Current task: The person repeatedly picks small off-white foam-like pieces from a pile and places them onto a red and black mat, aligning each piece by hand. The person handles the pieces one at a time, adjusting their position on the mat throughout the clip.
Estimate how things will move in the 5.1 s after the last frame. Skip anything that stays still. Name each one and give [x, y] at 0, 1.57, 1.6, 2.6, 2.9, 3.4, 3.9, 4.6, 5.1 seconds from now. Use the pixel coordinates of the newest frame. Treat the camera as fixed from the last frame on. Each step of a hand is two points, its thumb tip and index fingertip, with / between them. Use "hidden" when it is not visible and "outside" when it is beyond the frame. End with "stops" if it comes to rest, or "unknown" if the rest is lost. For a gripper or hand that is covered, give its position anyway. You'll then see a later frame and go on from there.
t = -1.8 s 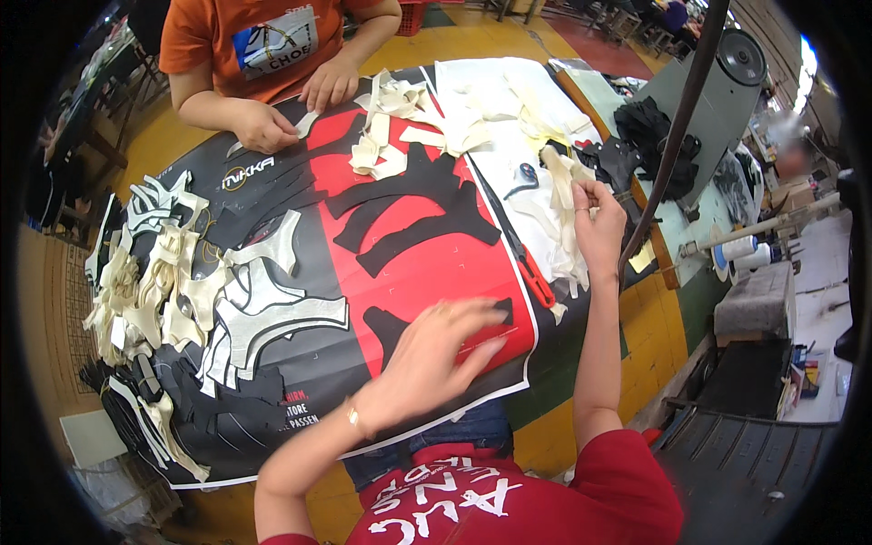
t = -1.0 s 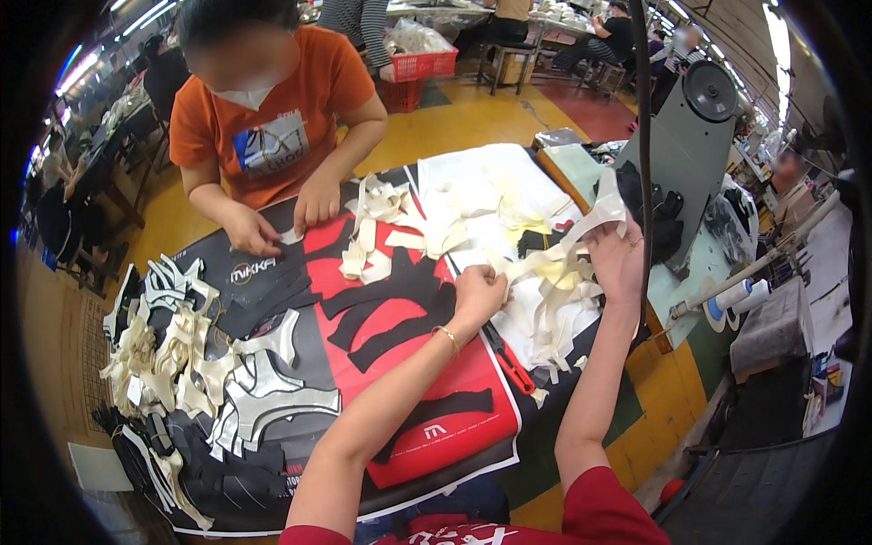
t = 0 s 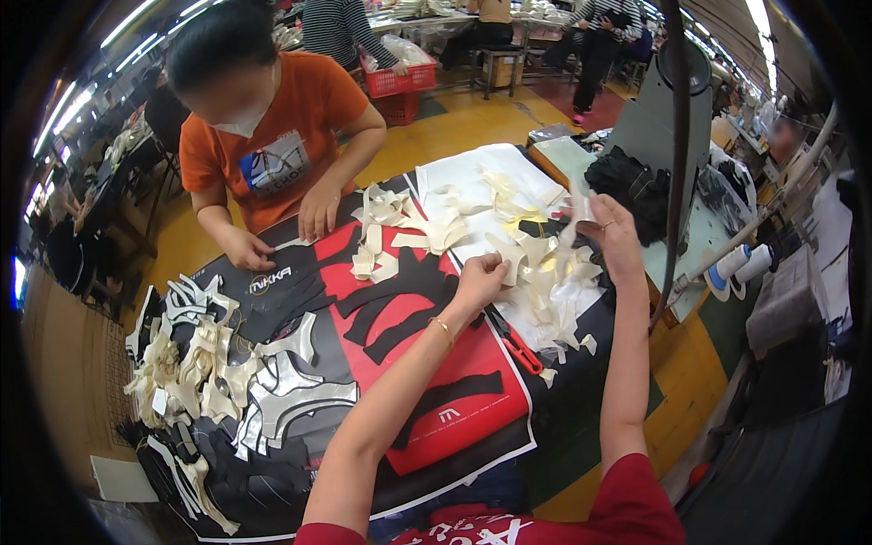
off-white Y-shaped foam piece: [576, 222] [381, 400] [384, 397] [456, 356] [447, 345] [446, 346] [446, 347] [454, 351] [455, 350]
black Y-shaped fabric piece: [420, 319] [443, 348] [443, 345] [455, 369] stops
left hand: [507, 261]/[506, 262] [361, 407]/[363, 405] [366, 402]/[368, 399] [443, 354]/[437, 353] [433, 351]/[427, 341] [429, 355]/[436, 345] stops
right hand: [595, 197]/[577, 202] [418, 418]/[405, 382] [417, 415]/[404, 382] [476, 359]/[484, 328] [460, 353]/[460, 342] [459, 354]/[455, 339] [459, 353]/[456, 340] [475, 355]/[475, 340] [480, 357]/[481, 343]

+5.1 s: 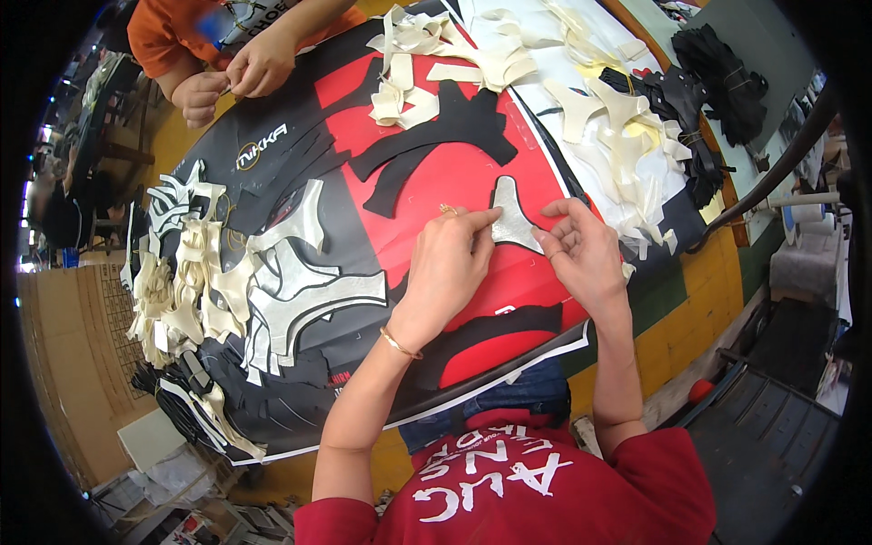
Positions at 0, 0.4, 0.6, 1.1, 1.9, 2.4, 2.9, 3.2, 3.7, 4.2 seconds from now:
off-white Y-shaped foam piece: [512, 222] [513, 219] [511, 215] [508, 206] [509, 218] [514, 213] [515, 213] [514, 210] [478, 237] [477, 236]
left hand: [484, 230]/[491, 215] [486, 230]/[493, 214] [486, 228]/[493, 212] [488, 224]/[494, 208] [452, 257]/[442, 244] [456, 272]/[438, 242] [480, 318]/[481, 289] [491, 312]/[485, 290] [414, 283]/[401, 277] [417, 289]/[405, 279]
right hand: [543, 234]/[546, 216] [542, 239]/[558, 215] [510, 275]/[533, 218] [499, 276]/[519, 202] [498, 266]/[492, 212] [465, 300]/[470, 230] [488, 297]/[478, 229] [490, 300]/[476, 230] [467, 308]/[457, 243] [463, 308]/[456, 245]

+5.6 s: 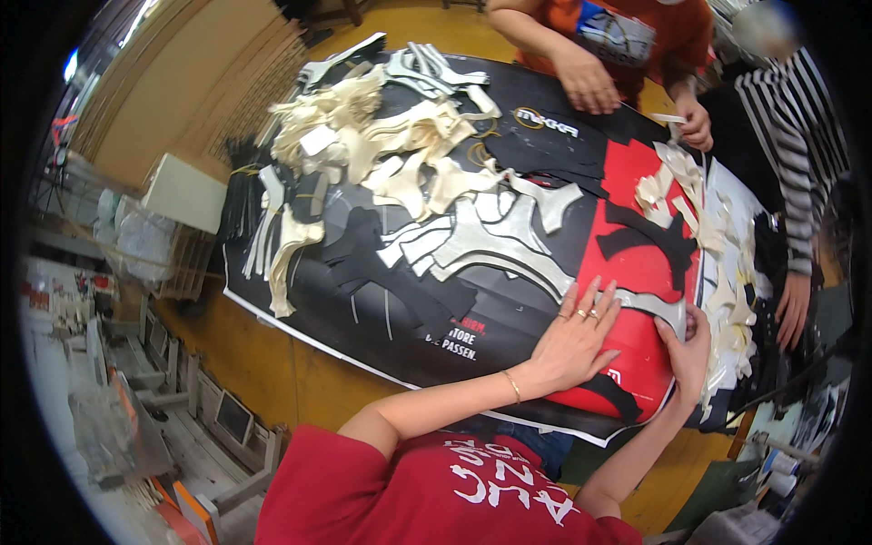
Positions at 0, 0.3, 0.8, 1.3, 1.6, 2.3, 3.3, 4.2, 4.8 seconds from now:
off-white Y-shaped foam piece: [654, 305] [658, 307] [539, 240] [507, 251] stops
black Y-shaped fabric piece: [650, 313] [657, 314] [546, 255] [489, 260] hidden hidden hidden hidden hidden
off-white Y-shaped foam piece: hidden hidden hidden hidden hidden [732, 328] [759, 330] [653, 354] [617, 401]
black Y-shaped fabric piece: [606, 388] [606, 388] [606, 388] [602, 359] [605, 343] [594, 320] stops
left hand: [616, 354]/[616, 299] [622, 353]/[622, 298] [622, 351]/[620, 301] [596, 326]/[605, 294] [554, 402]/[571, 362] [545, 388]/[558, 350] [543, 385]/[560, 349] [639, 359]/[642, 324] [596, 405]/[609, 388]
right hand: [660, 323]/[685, 306] [694, 304]/[706, 296] [588, 261]/[598, 219] [607, 372]/[623, 353] [615, 379]/[638, 364] [729, 331]/[746, 331] [773, 340]/[770, 325] [676, 336]/[687, 319] [617, 400]/[620, 389]

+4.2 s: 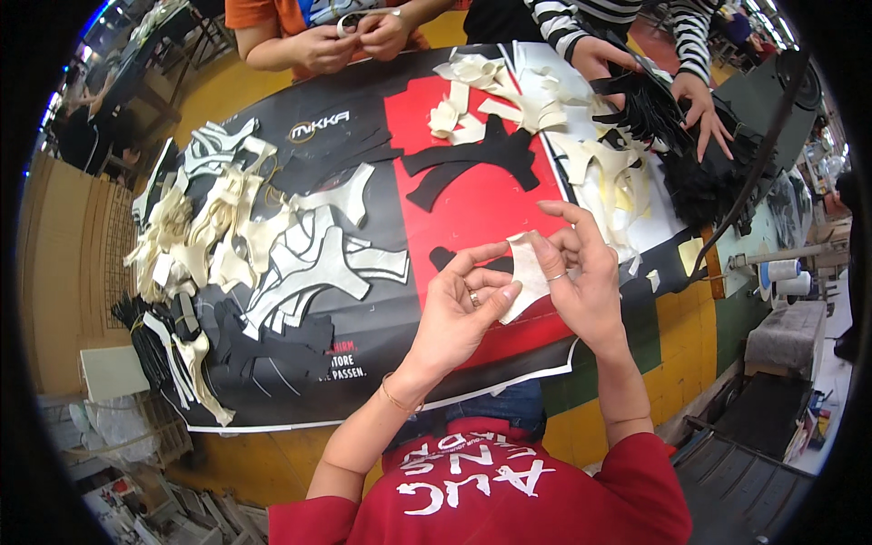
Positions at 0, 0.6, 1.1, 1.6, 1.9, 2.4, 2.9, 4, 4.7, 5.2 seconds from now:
off-white Y-shaped foam piece: [529, 272] [536, 332] [473, 292] [472, 293] [472, 292] [473, 292] [474, 284] [467, 283] [475, 302] [481, 299]
black Y-shaped fabric piece: [456, 262] [456, 262] [456, 262] [456, 262] [456, 262] [456, 262] [456, 262] [456, 262] [456, 262] [486, 308]
left hand: [515, 286]/[504, 248] [513, 349]/[514, 326] [454, 344]/[447, 324] [456, 347]/[450, 323] [457, 347]/[451, 323] [455, 346]/[459, 316] [456, 344]/[460, 315] [466, 310]/[454, 263] [457, 345]/[449, 286] unknown
right hand: [538, 242]/[543, 216] [536, 330]/[535, 316] [471, 278]/[474, 267] [473, 277]/[474, 269] [473, 276]/[473, 268] [475, 275]/[473, 267] [467, 269]/[465, 232] [462, 269]/[465, 233] [507, 293]/[526, 284] [502, 294]/[523, 283]

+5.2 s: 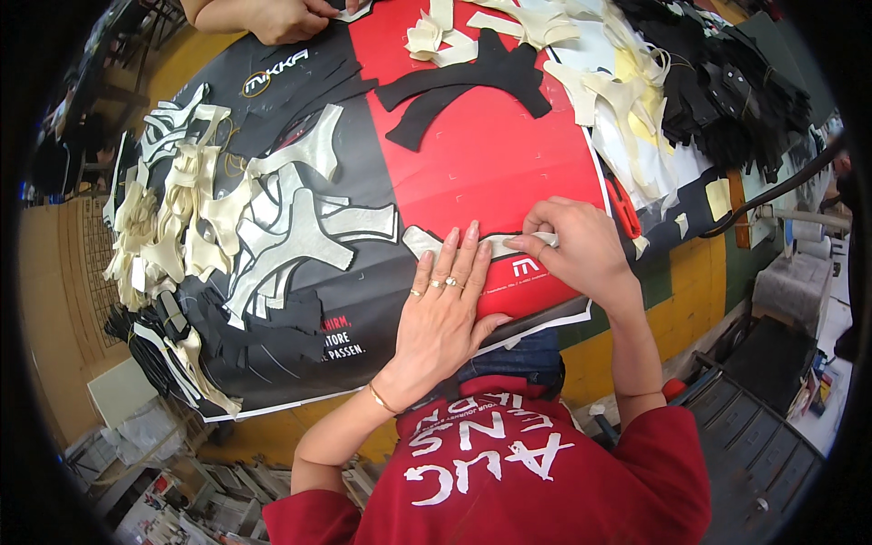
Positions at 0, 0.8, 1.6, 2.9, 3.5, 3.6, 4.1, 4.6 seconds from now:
off-white Y-shaped foam piece: [488, 247] [454, 278] [430, 279] [282, 251] stops
black Y-shaped fabric piece: [495, 258] [514, 261] [417, 295] [308, 261] [296, 252] hidden hidden hidden
black Y-shaped fabric piece: [424, 79] [424, 79] [424, 79] [424, 79] [424, 79] [424, 79] [424, 79] [442, 81]
cream Y-shaped foam piece: hidden hidden hidden hidden [590, 98] [598, 99] [595, 60] [698, 87]
right hand: [513, 243]/[537, 228] [541, 236]/[554, 206] [493, 302]/[514, 233] [330, 241]/[330, 213] [579, 142]/[589, 131] [623, 145]/[634, 136] [546, 67]/[568, 46] [502, 76]/[520, 39]

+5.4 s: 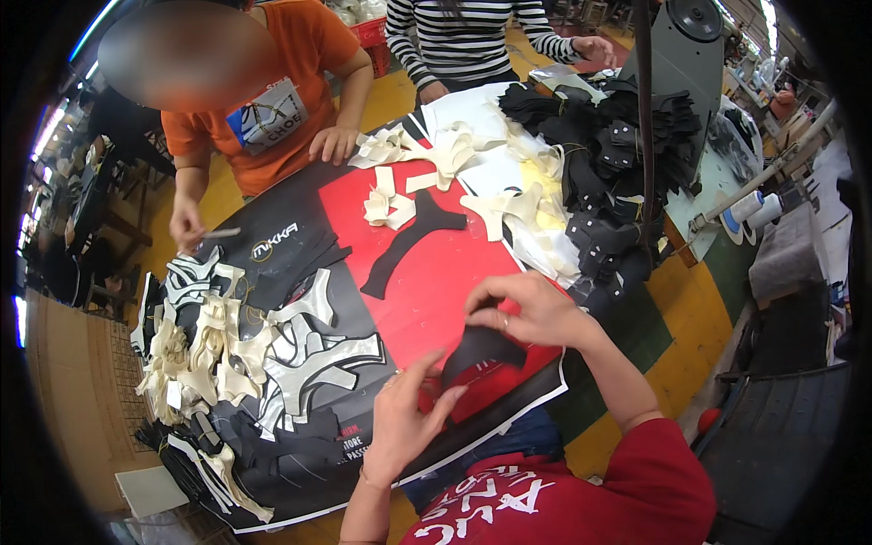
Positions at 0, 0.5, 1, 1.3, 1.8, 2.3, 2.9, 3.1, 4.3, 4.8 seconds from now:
black Y-shaped fabric piece: [480, 347] [460, 374] [491, 321] [489, 323] [496, 317] stops
bunch of cream foam pieces: [241, 371] [241, 371] [241, 371] [241, 371] [237, 380] [228, 343] [254, 301] [230, 349] [181, 435] [180, 420]
left hand: [463, 395]/[433, 351] [424, 380]/[432, 345] [458, 389]/[430, 353] [430, 405]/[408, 382] [274, 436]/[258, 429] [247, 420]/[235, 413] [277, 361]/[256, 345] [240, 340]/[244, 332] [181, 444]/[180, 430] [184, 426]/[182, 414]
right hand: [475, 325]/[469, 315] [497, 244]/[502, 224] [494, 309]/[500, 262] [477, 307]/[474, 272] [269, 395]/[257, 382] [223, 342]/[232, 349] [274, 294]/[271, 302] [259, 363]/[258, 355] [223, 353]/[213, 341] [223, 360]/[221, 345]

